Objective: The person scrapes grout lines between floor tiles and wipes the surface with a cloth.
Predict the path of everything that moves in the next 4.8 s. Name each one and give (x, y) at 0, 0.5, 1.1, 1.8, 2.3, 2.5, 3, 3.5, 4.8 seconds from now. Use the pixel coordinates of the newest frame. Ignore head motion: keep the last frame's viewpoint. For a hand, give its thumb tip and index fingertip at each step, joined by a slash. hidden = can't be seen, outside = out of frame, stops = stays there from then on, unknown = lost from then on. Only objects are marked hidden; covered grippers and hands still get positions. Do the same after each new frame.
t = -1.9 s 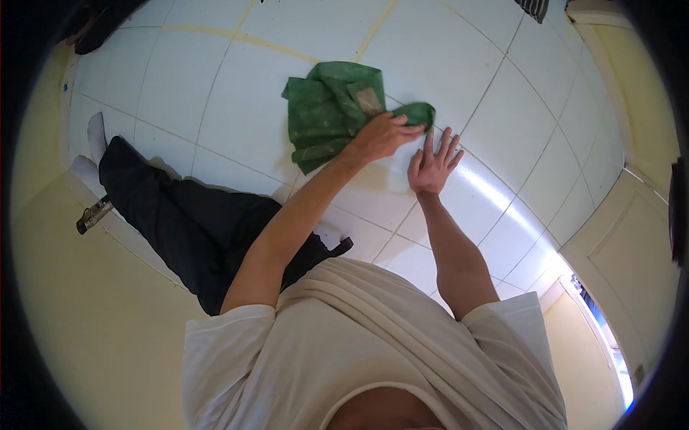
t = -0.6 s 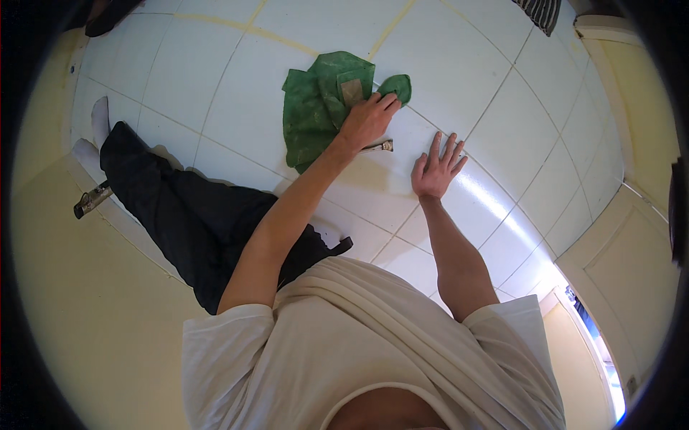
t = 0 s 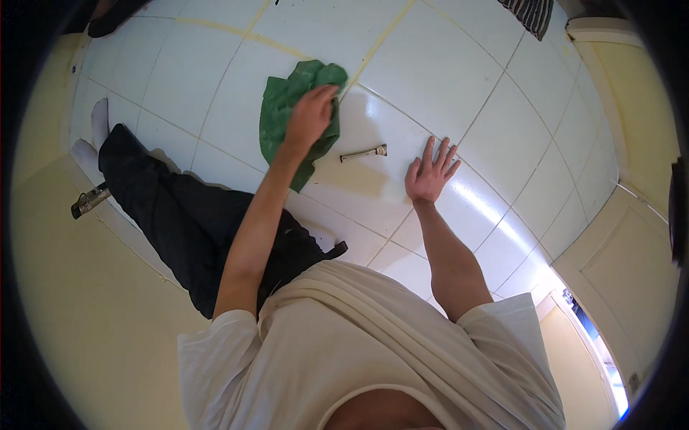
green cloth: (289, 114) (230, 130) (224, 124) stops
small metal scraper: (365, 153) (365, 153) (370, 153) (377, 144) (380, 145) (376, 146) (375, 151) (374, 149) (348, 101)
left hand: (326, 99)/(333, 86) (197, 96)/(193, 83) (363, 166)/(368, 149) (380, 153)/(373, 146) (385, 154)/(376, 148) (379, 156)/(372, 151) (378, 158)/(369, 154) (376, 157)/(367, 154) (349, 112)/(346, 105)

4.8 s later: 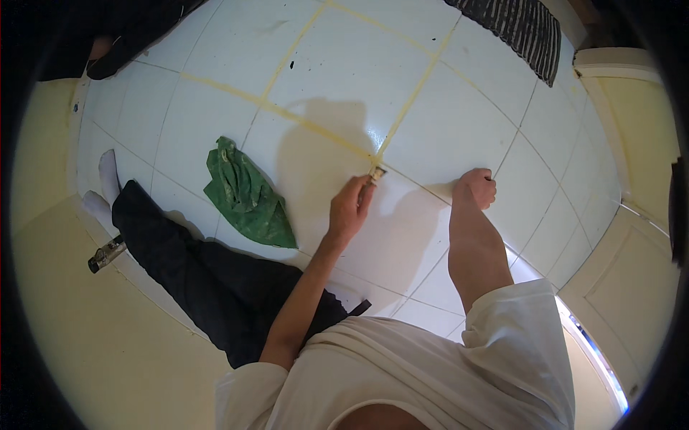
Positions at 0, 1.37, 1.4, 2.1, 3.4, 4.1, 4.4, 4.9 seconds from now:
small metal scraper: (371, 180) (412, 210) (413, 210) (391, 197) (352, 196) (352, 188) (353, 186) (345, 178)
left hand: (372, 188)/(369, 180) (415, 215)/(402, 214) (415, 216)/(402, 215) (390, 208)/(389, 202) (356, 198)/(352, 195) (357, 193)/(353, 191) (357, 191)/(355, 191) (347, 189)/(352, 180)
right hand: (489, 176)/(482, 182) (449, 195)/(455, 194) (440, 205)/(449, 201) (418, 208)/(434, 190) stops

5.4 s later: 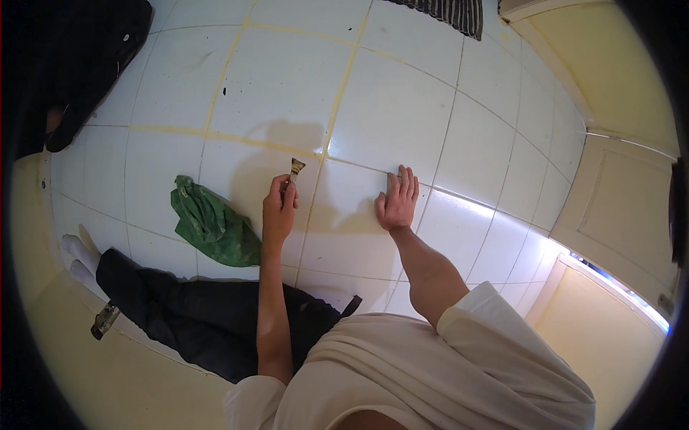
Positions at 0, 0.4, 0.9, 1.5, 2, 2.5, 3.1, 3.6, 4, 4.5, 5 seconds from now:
small metal scraper: (292, 177) (300, 183) (302, 186) (323, 176) (322, 173) (319, 166) (320, 165) (319, 163) (318, 160) (194, 126) (269, 177)
left hand: (293, 186)/(294, 180) (302, 190)/(299, 185) (304, 194)/(299, 184) (320, 190)/(324, 169) (316, 190)/(322, 166) (319, 188)/(316, 160) (318, 184)/(315, 162) (315, 185)/(314, 160) (313, 177)/(313, 152) (183, 136)/(182, 132) (267, 189)/(261, 190)

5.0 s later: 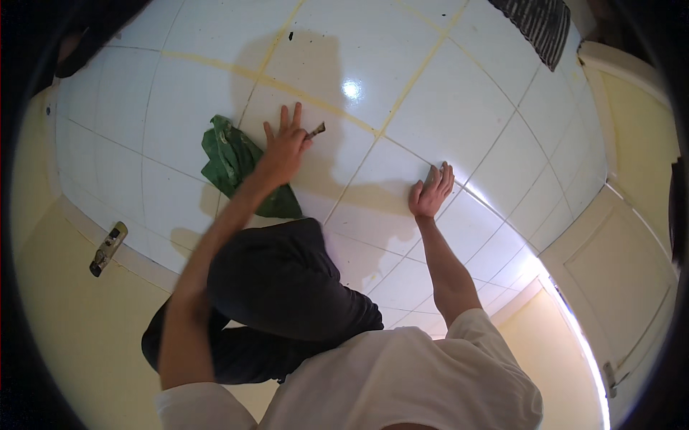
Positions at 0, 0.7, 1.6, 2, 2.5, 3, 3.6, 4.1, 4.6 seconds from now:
small metal scraper: (312, 133) (315, 124) (378, 87) (364, 73) (329, 106) (333, 185) (389, 125) stops
left hand: (308, 145)/(301, 144) (311, 134)/(305, 135) (385, 95)/(387, 79) (380, 82)/(375, 74) (287, 122)/(279, 108) (256, 145)/(256, 127) (314, 117)/(311, 108) (320, 139)/(310, 123) (314, 148)/(310, 128)
right hand: (420, 183)/(435, 167) (425, 176)/(439, 160) (390, 75)/(384, 90) (355, 68)/(366, 72) (323, 90)/(347, 117) (341, 187)/(339, 174) (399, 131)/(397, 117) (400, 131)/(392, 126) (396, 132)/(387, 125)

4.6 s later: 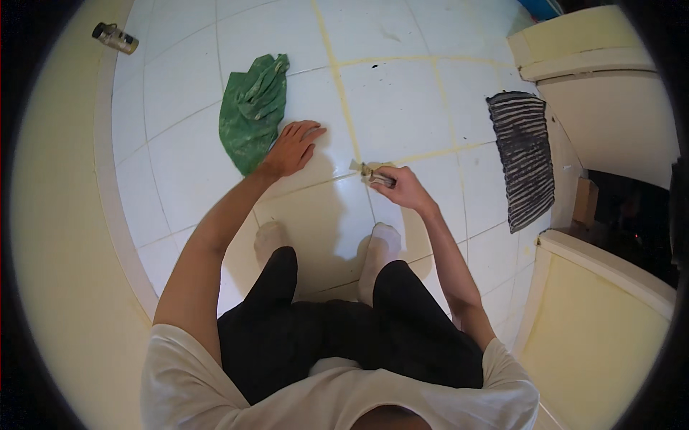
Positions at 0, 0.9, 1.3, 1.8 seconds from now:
small metal scraper: (378, 177) (363, 171) (360, 175) (353, 158)
right hand: (375, 184)/(373, 176) (368, 181)/(366, 162) (371, 188)/(362, 164) (360, 176)/(356, 154)

